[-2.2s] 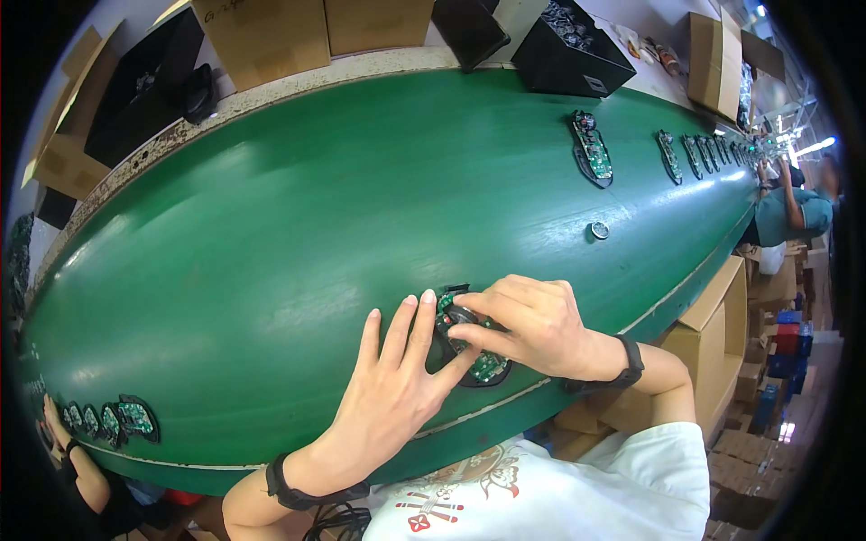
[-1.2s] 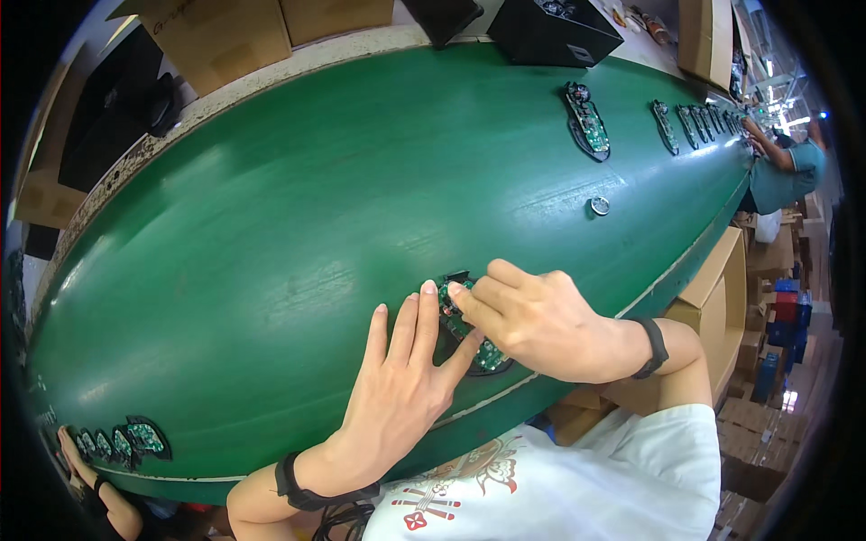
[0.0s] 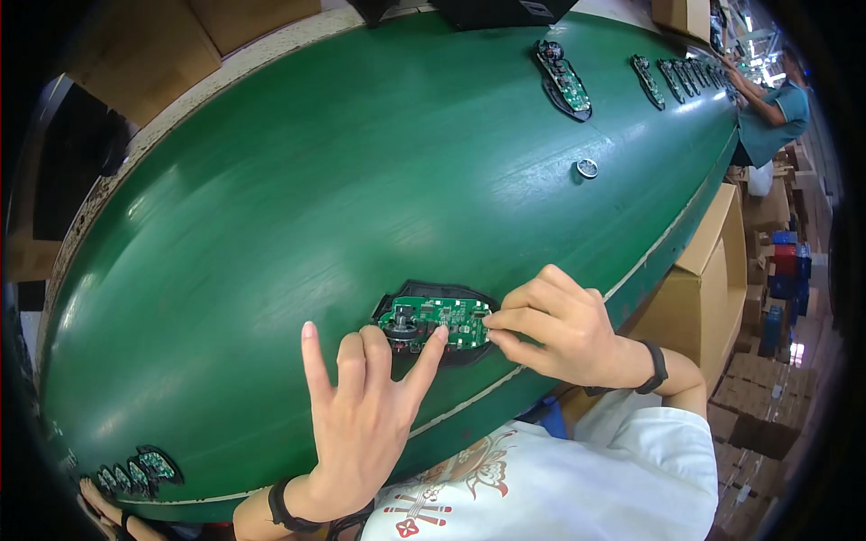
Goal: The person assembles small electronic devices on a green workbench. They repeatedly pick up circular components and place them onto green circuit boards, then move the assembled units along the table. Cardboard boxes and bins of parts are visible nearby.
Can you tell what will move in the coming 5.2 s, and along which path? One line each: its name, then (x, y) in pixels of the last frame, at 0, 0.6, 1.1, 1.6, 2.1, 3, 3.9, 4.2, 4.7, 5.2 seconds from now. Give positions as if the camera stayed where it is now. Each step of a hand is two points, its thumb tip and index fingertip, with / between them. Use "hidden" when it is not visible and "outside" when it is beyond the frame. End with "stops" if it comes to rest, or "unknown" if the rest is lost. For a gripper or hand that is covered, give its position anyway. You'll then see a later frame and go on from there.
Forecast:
black mouse base with green circuit board: (436, 322) (440, 318) (445, 314) (449, 309) (459, 285) (562, 100) stops
round scroll wheel: (402, 329) (406, 323) (415, 318) (419, 314) (425, 288) (547, 73) stops
round scroll wheel: (586, 169) (586, 169) (586, 169) (586, 169) (586, 169) (604, 153) (365, 312) (357, 312) (357, 288) (373, 284)
left hand: (383, 377)/(431, 327) (401, 375)/(443, 330) (406, 373)/(450, 326) (409, 368)/(453, 325) (382, 380)/(414, 305) (310, 376)/(303, 332) (372, 357)/(342, 326) (356, 350)/(347, 331) (349, 351)/(356, 315) (353, 319)/(354, 292)
right hand: (498, 327)/(496, 318) (480, 332)/(478, 321) (484, 325)/(481, 316) (492, 324)/(493, 311) (500, 319)/(487, 285) (616, 163)/(605, 139) (372, 355)/(344, 309) (369, 344)/(339, 306) (367, 314)/(340, 282) (366, 317)/(341, 279)

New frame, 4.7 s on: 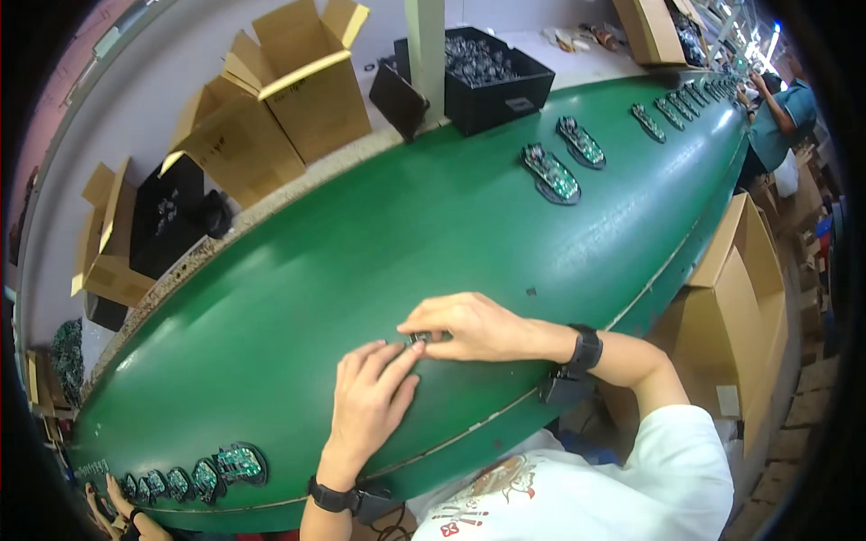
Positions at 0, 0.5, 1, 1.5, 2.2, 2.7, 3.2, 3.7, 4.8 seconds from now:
round scroll wheel: (418, 338) (424, 336) (417, 342) (413, 346) (413, 348) (404, 355) (405, 360) (395, 367) (414, 325)
left hand: (409, 380)/(415, 347) (414, 353)/(414, 330) (415, 360)/(405, 344) (412, 358)/(403, 341) (412, 359)/(401, 340) (411, 361)/(397, 343) (409, 367)/(398, 347) (398, 375)/(392, 355) (376, 367)/(359, 329)
right hand: (424, 350)/(404, 327) (423, 351)/(405, 322) (425, 359)/(400, 320) (421, 357)/(402, 332) (418, 349)/(404, 340) (415, 348)/(404, 334) (409, 363)/(403, 352) (395, 382)/(391, 360) (416, 343)/(411, 314)

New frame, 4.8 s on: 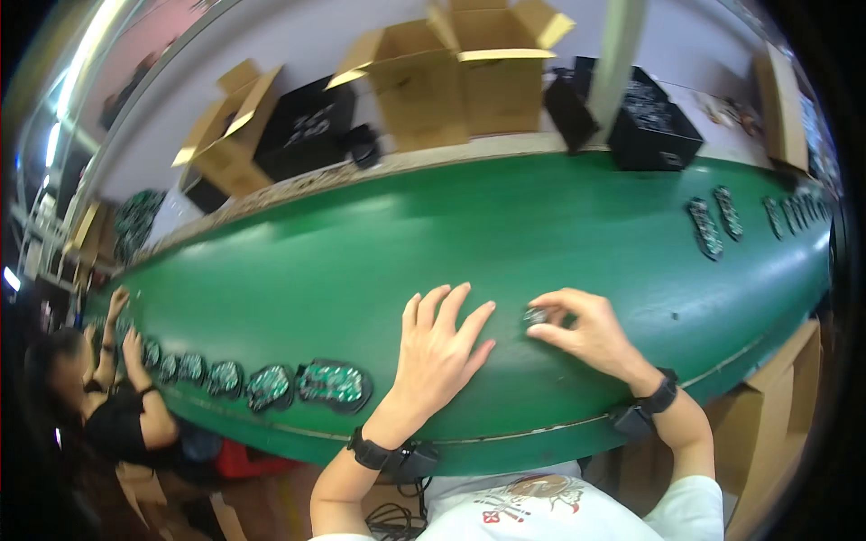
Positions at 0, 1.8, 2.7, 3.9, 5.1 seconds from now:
round scroll wheel: (536, 318) (615, 302) (566, 343) (548, 350) (555, 350)
black mouse base with green circuit board: (333, 385) (512, 380) (567, 359) (553, 356) (565, 350)
left hand: (481, 345)/(486, 303) (477, 420)/(498, 373) (523, 396)/(561, 369) (517, 403)/(552, 376) (534, 390)/(567, 361)
right hand: (530, 335)/(533, 307) (611, 321)/(613, 292) (569, 358)/(565, 327) (559, 363)/(550, 331) (574, 363)/(555, 323)

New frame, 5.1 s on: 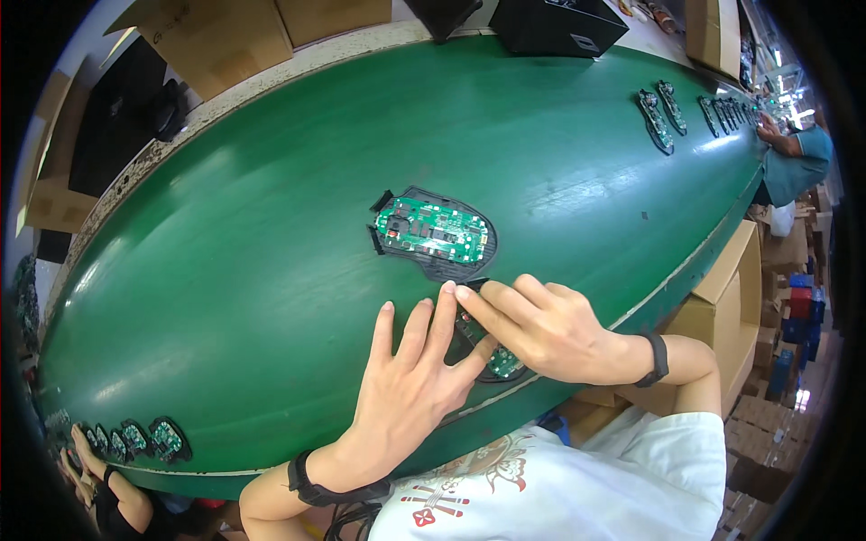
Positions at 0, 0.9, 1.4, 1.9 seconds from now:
round scroll wheel: (471, 319) (434, 341) (507, 246) (558, 171)
black mouse base with green circuit board: (489, 335) (463, 334) (458, 333) (574, 195)
left hand: (456, 367)/(491, 328) (417, 379)/(464, 338) (423, 367)/(448, 298) (406, 300)/(414, 240)
right hand: (500, 326)/(464, 287) (501, 344)/(501, 336) (485, 387)/(468, 349) (570, 243)/(584, 207)

